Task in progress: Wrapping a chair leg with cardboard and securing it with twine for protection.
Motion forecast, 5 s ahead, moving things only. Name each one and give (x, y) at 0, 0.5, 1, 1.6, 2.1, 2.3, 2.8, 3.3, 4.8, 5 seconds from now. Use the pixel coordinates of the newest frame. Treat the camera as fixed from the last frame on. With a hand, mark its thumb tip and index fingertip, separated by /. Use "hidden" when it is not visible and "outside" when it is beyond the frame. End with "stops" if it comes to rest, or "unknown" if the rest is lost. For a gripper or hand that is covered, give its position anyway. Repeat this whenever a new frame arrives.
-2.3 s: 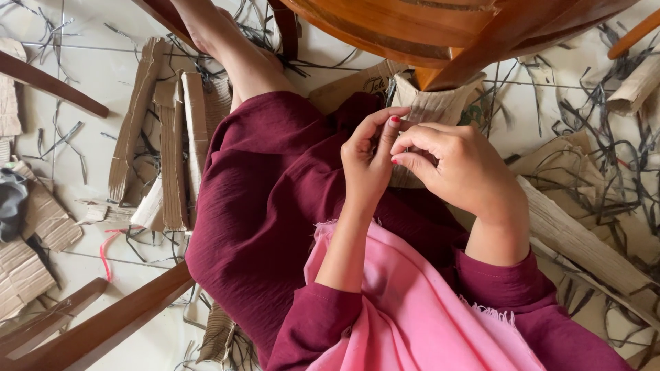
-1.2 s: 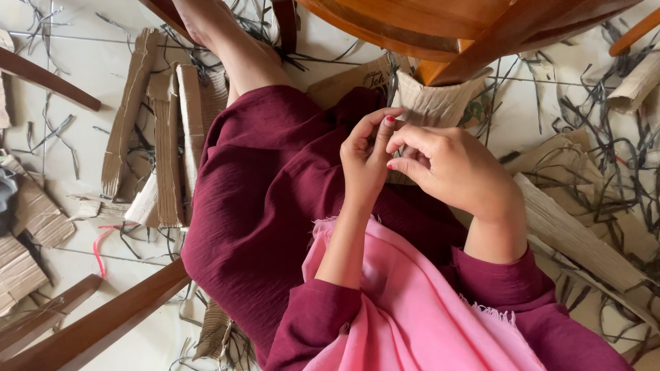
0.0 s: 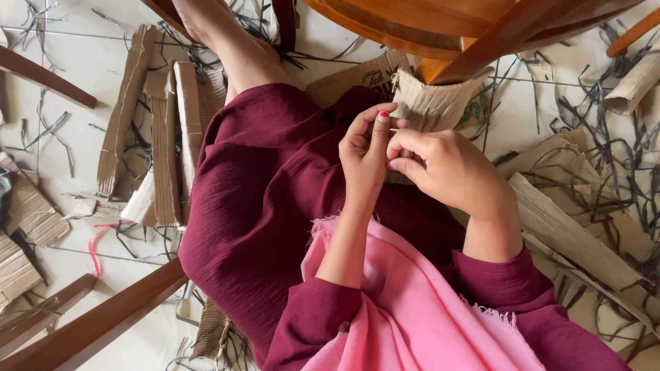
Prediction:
corrugated cardboard sheet: (425, 115) (425, 115) (425, 115) (425, 115) (425, 115) (425, 115) (425, 115) (425, 115) (439, 129) (441, 121)
dark grey twine strand: (395, 127) (402, 144) (390, 129) (403, 142) (457, 148) (449, 169) (458, 157) (458, 142) (558, 74) (494, 67)
left hand: (384, 113)/(394, 103) (378, 113)/(391, 104) (379, 123)/(391, 112) (359, 123)/(374, 121) (428, 152)/(431, 155) (423, 149)/(425, 157) (438, 183)/(453, 183) (437, 180)/(442, 135) (418, 125)/(388, 108) (381, 104)/(380, 86)
right hand: (392, 161)/(398, 157) (419, 133)/(423, 133) (419, 149)/(404, 123) (436, 152)/(433, 149) (474, 147)/(472, 150) (464, 161)/(458, 159) (477, 135)/(476, 145) (470, 125)/(471, 128) (564, 86)/(566, 81) (492, 73)/(490, 71)

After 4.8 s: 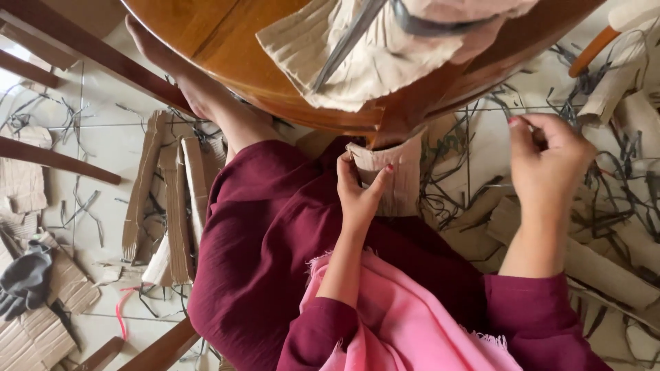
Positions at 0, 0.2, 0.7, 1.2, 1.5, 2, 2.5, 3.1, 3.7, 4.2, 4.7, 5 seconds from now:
corrugated cardboard sheet: (394, 179) (391, 175) (390, 179) (392, 173) (389, 148) (385, 169) (382, 165) (392, 175) (396, 175) (400, 172) (393, 170) (397, 175)
dark grey twine strand: (505, 111) (443, 114) (306, 161) (290, 153) (381, 154) (351, 155) (321, 154) (367, 183) (405, 148) (441, 140) (434, 142) (398, 170)
left hand: (391, 169)/(362, 157) (352, 157)/(352, 140) (360, 172)/(348, 137) (371, 145)/(336, 149) (419, 158)/(424, 154) (341, 146)/(351, 135) (364, 134)/(352, 124) (409, 156)/(401, 145) (415, 146)/(405, 134) (403, 150)/(410, 151) (396, 157)/(413, 152) (403, 156)/(414, 147)
right hand: (513, 120)/(513, 117) (443, 119)/(440, 118) (447, 154)/(423, 135) (418, 121)/(440, 119) (421, 121)/(437, 119) (412, 121)/(415, 116) (412, 121)/(412, 121) (423, 123)/(443, 133) (405, 158)/(421, 128) (452, 140)/(451, 141) (410, 179)/(422, 164) (423, 149)/(431, 150)

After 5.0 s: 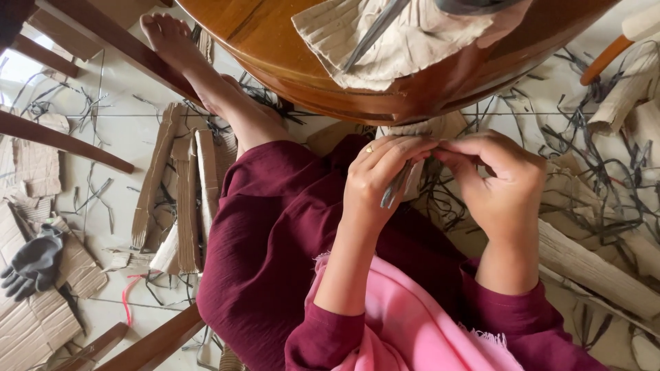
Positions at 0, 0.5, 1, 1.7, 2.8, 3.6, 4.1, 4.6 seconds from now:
corrugated cardboard sheet: (411, 170) (410, 176) (396, 146) (395, 163) stops
dark grey twine strand: (412, 165) (407, 158) (426, 153) (401, 139) (433, 147) (434, 128) (430, 136) (426, 143)
left hand: (418, 152)/(431, 143) (416, 152)/(418, 144) (409, 166)/(424, 168) (343, 150)/(365, 174) (443, 163)/(433, 143) (426, 145)/(431, 130) (403, 143)/(415, 135) (407, 141)/(421, 132)
right hand: (438, 146)/(446, 147) (417, 151)/(419, 147) (436, 155)/(424, 147) (454, 105)/(437, 121) (457, 151)/(458, 148) (435, 136)/(447, 121) (443, 135)/(442, 139) (441, 132)/(440, 136)

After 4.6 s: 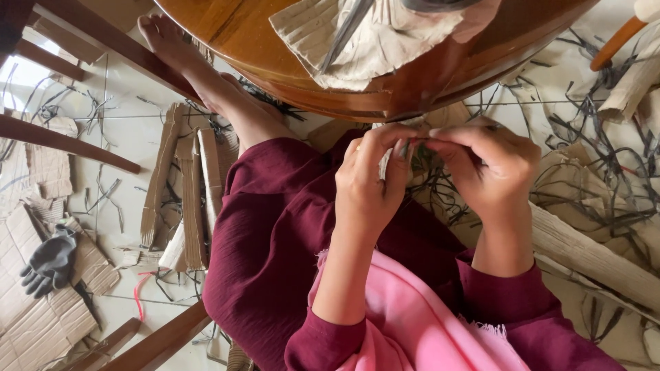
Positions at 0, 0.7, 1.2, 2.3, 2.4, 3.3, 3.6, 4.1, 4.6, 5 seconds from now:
left hand: (398, 139)/(411, 129) (394, 141)/(393, 130) (394, 166)/(379, 135) (397, 148)/(342, 131) (400, 148)/(348, 133) (352, 206)/(356, 202) (306, 213)/(294, 197) (287, 218)/(283, 208) (290, 215)/(281, 201) (288, 214)/(281, 206)
right hand: (432, 127)/(433, 132) (412, 132)/(422, 128) (418, 145)/(414, 140) (417, 131)/(411, 143) (422, 131)/(414, 138) (365, 247)/(372, 242) (324, 254)/(329, 253) (359, 271)/(358, 270) (460, 180)/(460, 177) (451, 160)/(451, 156)

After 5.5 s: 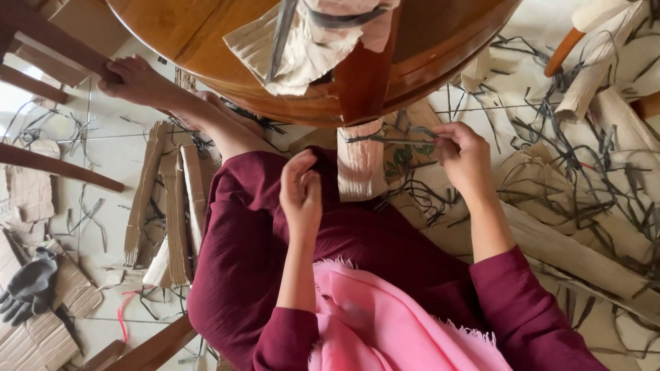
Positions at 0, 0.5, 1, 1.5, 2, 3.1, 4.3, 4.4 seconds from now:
dark grey twine strand: (425, 132) (391, 130) (329, 176) (356, 168) (370, 157) (360, 166) (378, 164) (377, 165)
left hand: (315, 175)/(310, 158) (322, 127)/(331, 127) (363, 170)/(363, 170) (377, 187)/(378, 174) (368, 181)/(369, 184) (348, 164)/(358, 152) (362, 173)/(368, 180) (360, 166)/(369, 172)
right hand: (442, 141)/(436, 132) (383, 135)/(375, 133) (393, 169)/(387, 169) (374, 180)/(374, 184) (420, 134)/(424, 135) (377, 166)/(359, 166) (397, 153)/(388, 151) (394, 159)/(388, 159)

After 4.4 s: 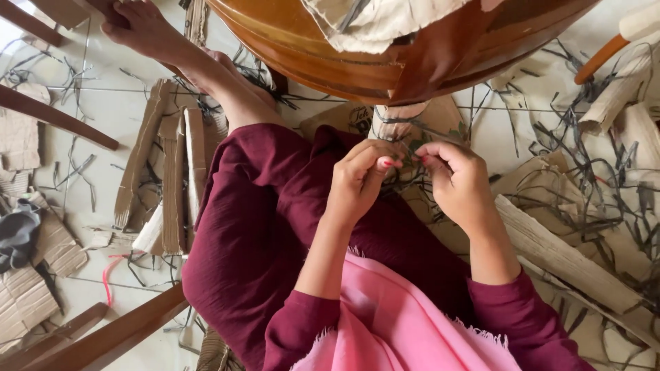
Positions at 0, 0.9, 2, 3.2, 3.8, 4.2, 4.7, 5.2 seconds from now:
dark grey twine strand: (408, 157) (392, 149) (396, 148) (387, 158) (390, 153) (386, 145) stops
left hand: (395, 156)/(401, 163) (378, 147)/(387, 143) (377, 150)/(386, 151) (378, 183)/(376, 158) (384, 161)/(365, 141) (366, 151)/(345, 143) (347, 160)/(345, 148) (376, 188)/(377, 176)
right hand: (425, 152)/(419, 151) (403, 149)/(399, 147) (414, 152)/(409, 136) (388, 154)/(393, 149) (396, 155)/(388, 156) (412, 151)/(409, 145) (408, 187)/(413, 183) (410, 186)/(413, 178)

